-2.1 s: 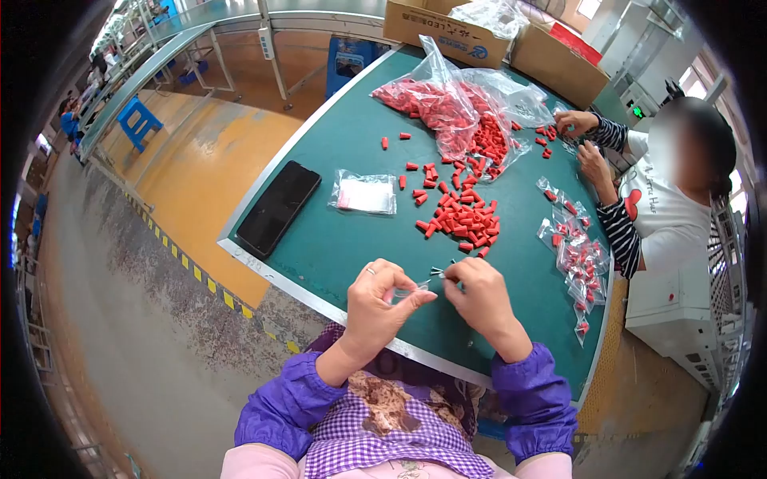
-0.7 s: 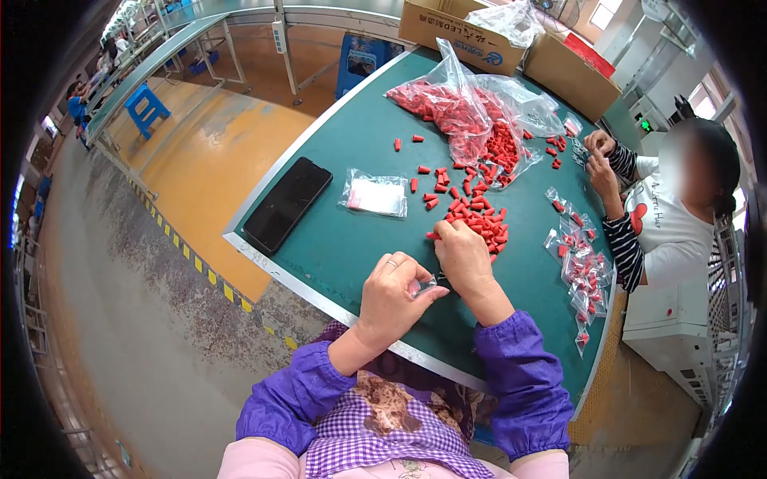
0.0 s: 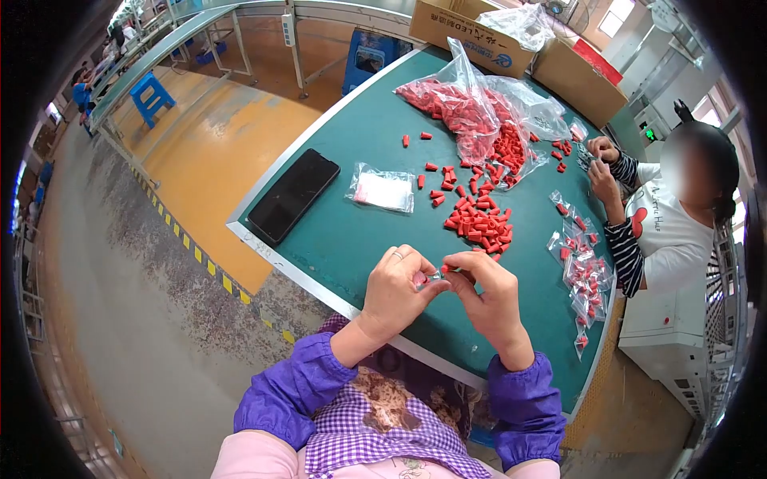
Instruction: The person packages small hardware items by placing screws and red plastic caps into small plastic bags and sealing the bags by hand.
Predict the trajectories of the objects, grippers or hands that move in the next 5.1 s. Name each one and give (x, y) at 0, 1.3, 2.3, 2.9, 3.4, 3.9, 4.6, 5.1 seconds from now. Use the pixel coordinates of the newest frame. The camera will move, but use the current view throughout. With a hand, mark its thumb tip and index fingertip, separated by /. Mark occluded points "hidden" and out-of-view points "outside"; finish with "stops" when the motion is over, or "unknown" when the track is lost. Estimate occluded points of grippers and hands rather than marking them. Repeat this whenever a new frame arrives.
small clear zip bag: (429, 279) (445, 282) (467, 289) (464, 282) (463, 287) (497, 281) hidden hidden
stack of empty small zip bags: hidden (427, 287) hidden (425, 282) (429, 283) (439, 313) (438, 299) (431, 295)
few red plastic caps: (446, 269) (446, 277) (468, 293) (465, 287) (465, 292) (504, 285) hidden hidden
left hand: (443, 283)/(425, 274) (455, 288)/(457, 263) (457, 292)/(460, 278) (458, 281)/(456, 280) (462, 281)/(461, 280) (462, 276)/(469, 268) (442, 258)/(450, 250) (426, 252)/(431, 242)
right hand: (451, 276)/(451, 260) (463, 280)/(460, 280) (482, 271)/(476, 273) (480, 275)/(476, 270) (473, 278)/(470, 276) (518, 267)/(515, 263) (451, 285)/(449, 295) (508, 268)/(493, 275)

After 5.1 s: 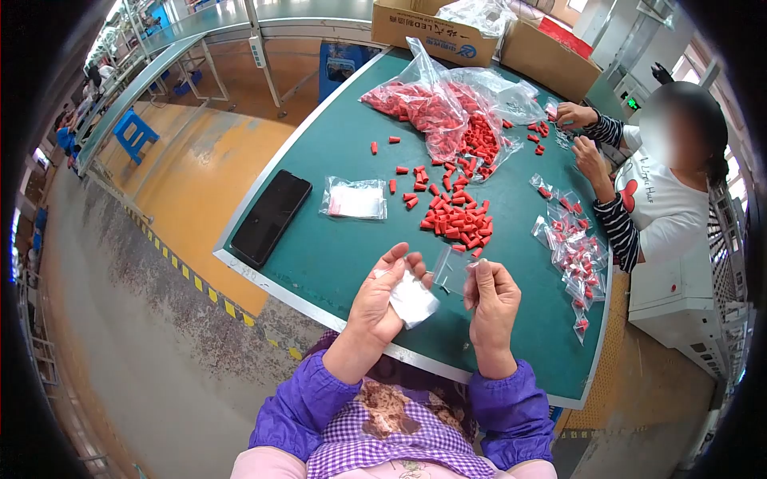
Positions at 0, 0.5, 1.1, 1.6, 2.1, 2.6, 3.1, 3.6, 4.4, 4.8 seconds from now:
small clear zip bag: (453, 271) (452, 283) (445, 318) (433, 327) (404, 322) (401, 312) (398, 316) (414, 307) (428, 304) (431, 300)
stack of empty small zip bags: (410, 298) (424, 321) (411, 333) (413, 340) (378, 336) (375, 312) (377, 319) hidden hidden hidden
few small silver screws: hidden hidden hidden (444, 284) (444, 284) (443, 283) (444, 269) (446, 262) hidden hidden
left hand: (399, 257)/(405, 246) (421, 268)/(440, 271) (439, 297)/(440, 291) (432, 303)/(439, 294) (399, 304)/(405, 303) (410, 298)/(404, 301) (409, 309)/(407, 307) (433, 315)/(414, 303) (442, 308)/(425, 298) (445, 306)/(430, 295)
right hand: (484, 262)/(470, 271) (484, 275)/(472, 274) (460, 293)/(458, 289) (441, 307)/(441, 304) (452, 297)/(451, 297) (453, 292)/(451, 275) (450, 272)/(456, 262) (456, 265)/(457, 262) (481, 256)/(486, 245) (476, 254)/(479, 244)

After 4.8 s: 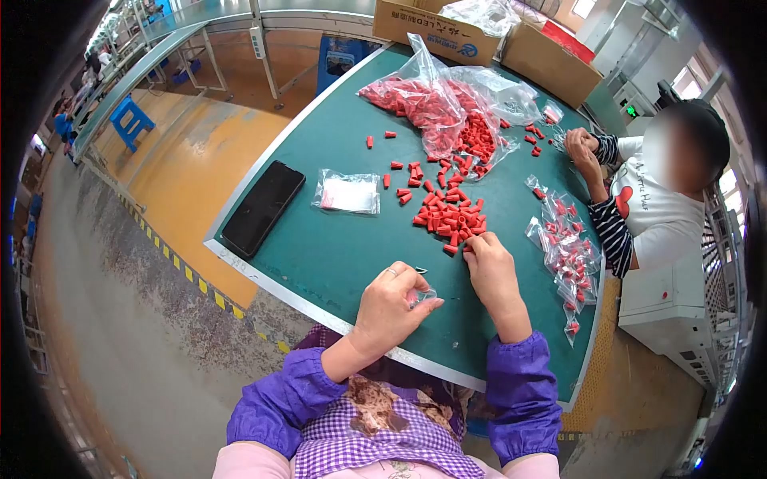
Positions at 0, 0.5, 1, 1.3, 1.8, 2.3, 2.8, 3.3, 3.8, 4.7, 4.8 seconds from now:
small clear zip bag: (422, 297) (429, 292) (431, 295) (427, 290) (432, 285) (439, 285) (442, 287) (452, 287) (532, 271) stops
stack of empty small zip bags: hidden hidden hidden hidden hidden (405, 302) (410, 299) (421, 313) (393, 300) (397, 312) (390, 310)
few red plastic caps: (467, 248) (455, 280) (437, 277) (438, 280) (438, 285) (439, 290) (443, 290) (453, 291) (539, 266) stops
left hand: (435, 303)/(421, 292) (441, 296)/(429, 285) (445, 296)/(433, 284) (443, 294)/(430, 282) (444, 289)/(446, 278) (433, 282)/(431, 281) (439, 278)/(438, 274) (445, 282)/(448, 279) (366, 239)/(400, 254) (397, 254)/(421, 257) (390, 256)/(408, 250)
right hand: (469, 252)/(472, 242) (458, 268)/(456, 263) (447, 277)/(442, 270) (437, 289)/(439, 277) (444, 285)/(442, 283) (463, 271)/(460, 266) (456, 273)/(457, 272) (464, 274)/(465, 275) (467, 307)/(465, 310) (439, 252)/(437, 255) (442, 253)/(439, 256)

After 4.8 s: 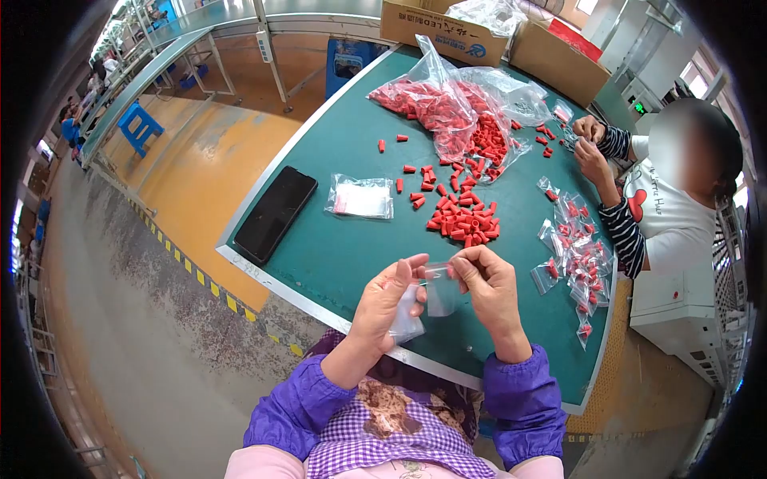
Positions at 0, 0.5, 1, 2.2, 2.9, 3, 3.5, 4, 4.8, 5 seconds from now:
small clear zip bag: (440, 289) (423, 302) (391, 295) (397, 291) (402, 296) (401, 303) (408, 290) (421, 280) (422, 258) (422, 260)
stack of empty small zip bags: (405, 316) (397, 323) (377, 318) hidden hidden hidden hidden hidden hidden hidden
few small silver screws: (434, 277) (434, 277) (434, 277) (427, 268) (404, 292) hidden hidden hidden hidden hidden
few red plastic caps: hidden hidden hidden hidden (466, 253) (466, 253) (466, 253) (463, 241) (420, 247) (421, 255)
left hand: (405, 262)/(422, 255) (415, 284)/(420, 276) (404, 284)/(400, 287) (414, 297)/(403, 278) (408, 296)/(409, 281) (408, 299)/(412, 281) (419, 295)/(416, 279) (434, 284)/(431, 265) (433, 263)/(427, 247) (432, 263)/(430, 248)
right hand: (457, 259)/(454, 262) (450, 268)/(447, 261) (448, 275)/(451, 265) (434, 275)/(439, 270) (418, 298)/(418, 288) (407, 307)/(408, 298) (480, 268)/(484, 258) (461, 255)/(462, 244) (440, 252)/(438, 239) (433, 256)/(433, 250)

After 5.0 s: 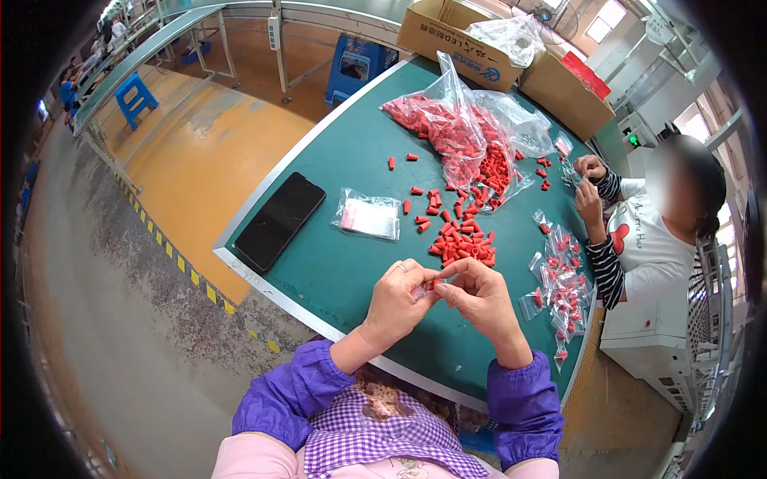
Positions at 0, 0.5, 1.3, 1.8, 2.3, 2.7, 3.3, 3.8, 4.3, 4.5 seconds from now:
small clear zip bag: (429, 287) (437, 287) (463, 302) (464, 300) (500, 297) hidden hidden hidden hidden hidden
stack of empty small zip bags: hidden hidden hidden (448, 312) (455, 314) (449, 296) hidden hidden hidden hidden
few red plastic caps: (431, 285) (444, 295) (469, 307) (470, 304) (508, 301) hidden hidden hidden hidden hidden
left hand: (438, 290)/(438, 277) (448, 289)/(453, 276) (462, 296)/(461, 287) (473, 295)/(470, 292) (483, 293)/(484, 287) (480, 269)/(482, 269) (480, 271)/(482, 275) stops
right hand: (441, 286)/(441, 279) (472, 278)/(469, 270) (493, 295)/(491, 292) (487, 292)/(485, 290) (525, 292)/(527, 286) (549, 256)/(548, 250) (523, 137)/(518, 132) (489, 117)/(497, 109) (521, 112)/(516, 113) (516, 115)/(517, 114)

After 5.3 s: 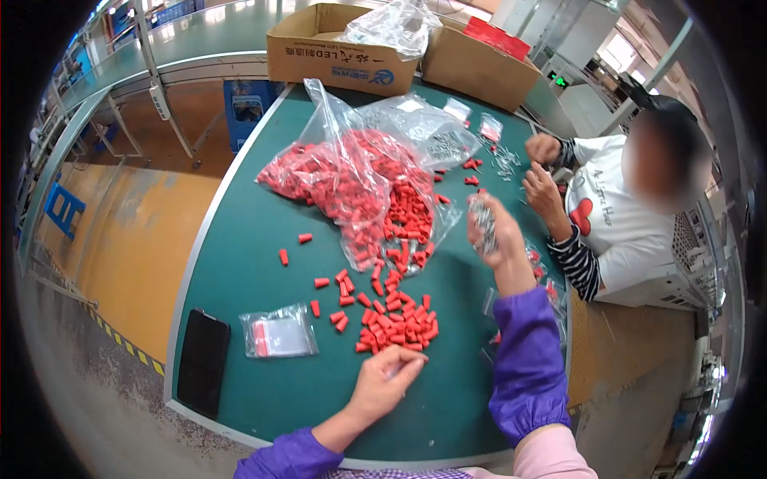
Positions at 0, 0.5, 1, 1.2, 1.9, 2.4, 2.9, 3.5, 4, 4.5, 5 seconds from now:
small clear zip bag: hidden hidden hidden hidden hidden hidden hidden (387, 414) (408, 417) (392, 433) (397, 440)
stack of empty small zip bags: hidden (391, 393) (389, 393) (387, 394) (387, 393) (387, 397) (384, 406) (385, 438) (374, 437) (375, 451) (374, 450)
handful of silver screws: (483, 226) (463, 306) (435, 387) stops
handful of red plastic caps: hidden hidden (401, 236) (405, 228) (397, 248) (380, 312) stops
left hand: (420, 364)/(423, 360) (418, 358)/(422, 355) (422, 359)/(426, 356) (423, 362)/(426, 358) (420, 357)/(424, 354) (427, 366)/(432, 365) (373, 366)/(416, 343) (371, 400)/(404, 379) (363, 401)/(386, 382) (389, 423)/(394, 414) (397, 431)/(393, 431)
right hand: (484, 193)/(471, 200) (427, 366)/(434, 356) (430, 272)/(429, 260) (394, 201)/(405, 183) (370, 224)/(373, 215) (368, 327)/(364, 309) (426, 361)/(423, 353) (400, 395)/(396, 386) (424, 398)/(426, 398) (466, 412)/(469, 405) (446, 419)/(451, 413)

